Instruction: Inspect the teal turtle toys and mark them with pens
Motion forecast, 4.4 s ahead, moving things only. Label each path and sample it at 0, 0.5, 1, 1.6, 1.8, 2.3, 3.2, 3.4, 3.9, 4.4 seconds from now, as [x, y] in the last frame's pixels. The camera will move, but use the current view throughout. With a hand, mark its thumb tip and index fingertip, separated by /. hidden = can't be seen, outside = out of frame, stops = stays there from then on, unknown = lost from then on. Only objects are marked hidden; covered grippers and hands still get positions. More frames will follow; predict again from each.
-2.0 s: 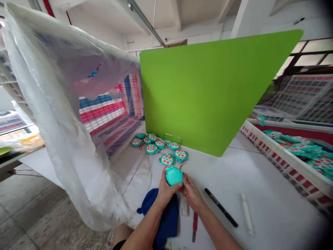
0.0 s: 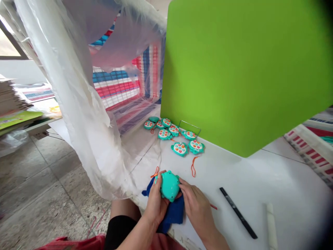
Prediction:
red utility knife: [199, 197] [200, 197] [199, 196] [197, 195] [197, 195] [190, 198] stops
right hand: [184, 190]/[177, 184] [186, 191]/[178, 188] [186, 191]/[179, 189] [185, 191]/[179, 189] [184, 191]/[178, 189] [179, 193]/[175, 192] [180, 190]/[179, 195] stops

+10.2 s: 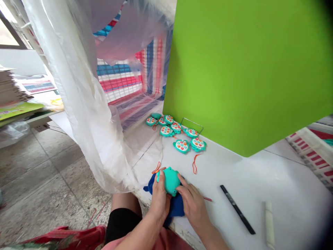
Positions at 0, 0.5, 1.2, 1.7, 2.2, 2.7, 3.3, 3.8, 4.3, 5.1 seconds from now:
right hand: [183, 190]/[176, 189] [184, 190]/[177, 189] [184, 191]/[176, 189] [184, 191]/[176, 189] [181, 192]/[177, 192] [180, 193]/[177, 194] [178, 192]/[174, 191] [175, 188]/[172, 188] [175, 189]/[172, 188] [175, 185]/[171, 185]

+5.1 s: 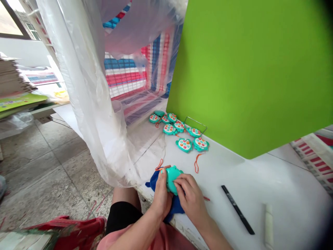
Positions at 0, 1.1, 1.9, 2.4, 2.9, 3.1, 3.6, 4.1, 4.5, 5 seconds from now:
teal turtle toy: [173, 179] hidden [170, 181] [170, 179] [171, 179] [170, 178] [171, 182] [169, 179] [167, 180] [256, 185]
red utility knife: [192, 191] [219, 193] stops
white eraser block: hidden [196, 194] [196, 194] [182, 182] [176, 181] [174, 175] [190, 173] [194, 178] [197, 182] [197, 182]
right hand: [177, 182]/[174, 182] [171, 203]/[168, 183] [198, 182]/[195, 174] [187, 190]/[182, 181] [179, 187]/[171, 179] [179, 184]/[171, 177] [191, 174]/[184, 169] [194, 180]/[190, 171] [165, 167]/[163, 159] [256, 186]/[253, 172]

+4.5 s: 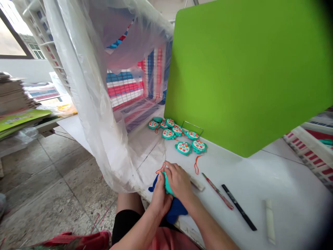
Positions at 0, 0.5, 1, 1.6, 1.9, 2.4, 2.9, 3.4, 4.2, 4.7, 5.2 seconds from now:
teal turtle toy: [169, 183] [251, 181] hidden hidden hidden hidden hidden hidden hidden hidden hidden
teal turtle toy: [184, 148] [184, 148] [185, 148] [177, 149] [178, 154] [179, 176] [171, 174] [175, 173] stops
red utility knife: [219, 192] [219, 192] [219, 192] [213, 182] [210, 177] [220, 187] stops
white eraser block: [198, 185] [198, 185] [198, 185] [198, 185] [198, 185] [198, 185] [193, 181] [184, 178] [177, 179] [181, 178] [185, 167]
left hand: [162, 172]/[169, 168] [198, 184]/[197, 176] [192, 157]/[190, 143] [172, 142]/[181, 144] [173, 147]/[181, 148] [177, 165]/[179, 164] [171, 167]/[170, 160] [172, 165]/[179, 163] [170, 162]/[176, 165] [168, 162]/[177, 163] [167, 163]/[174, 164]
right hand: [166, 170]/[164, 163] [251, 182]/[247, 169] [277, 166]/[276, 155] [195, 172]/[189, 167] [203, 167]/[198, 164] [214, 180]/[208, 178] [196, 184]/[194, 179] [182, 181]/[185, 180] [178, 180]/[180, 179] [179, 174]/[182, 177] [183, 163]/[184, 166]

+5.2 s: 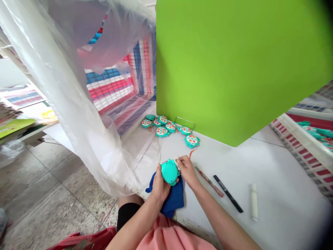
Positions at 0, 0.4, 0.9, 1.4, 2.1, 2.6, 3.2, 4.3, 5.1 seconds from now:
teal turtle toy: [170, 172] [167, 168] [173, 170] [174, 172] [222, 159] hidden hidden hidden hidden
teal turtle toy: [192, 141] [192, 141] [192, 141] [192, 141] [192, 141] [192, 141] [186, 146] [172, 171] [168, 171]
white eraser block: [178, 165] [183, 166] [188, 168] [194, 171] stops
left hand: [162, 163]/[169, 162] [159, 160]/[165, 157] [176, 173]/[164, 156] [184, 183]/[163, 155] [175, 169]/[172, 159] [175, 168]/[174, 166] [177, 169]/[176, 167] [171, 164]/[169, 162] [163, 161]/[171, 158]
right hand: [177, 160]/[178, 163] [188, 170]/[186, 165] [182, 165]/[175, 160] [178, 167]/[176, 162] [230, 156]/[227, 156] [232, 143]/[232, 139] [192, 141]/[187, 137] [185, 159]/[179, 156] [162, 162]/[162, 150]

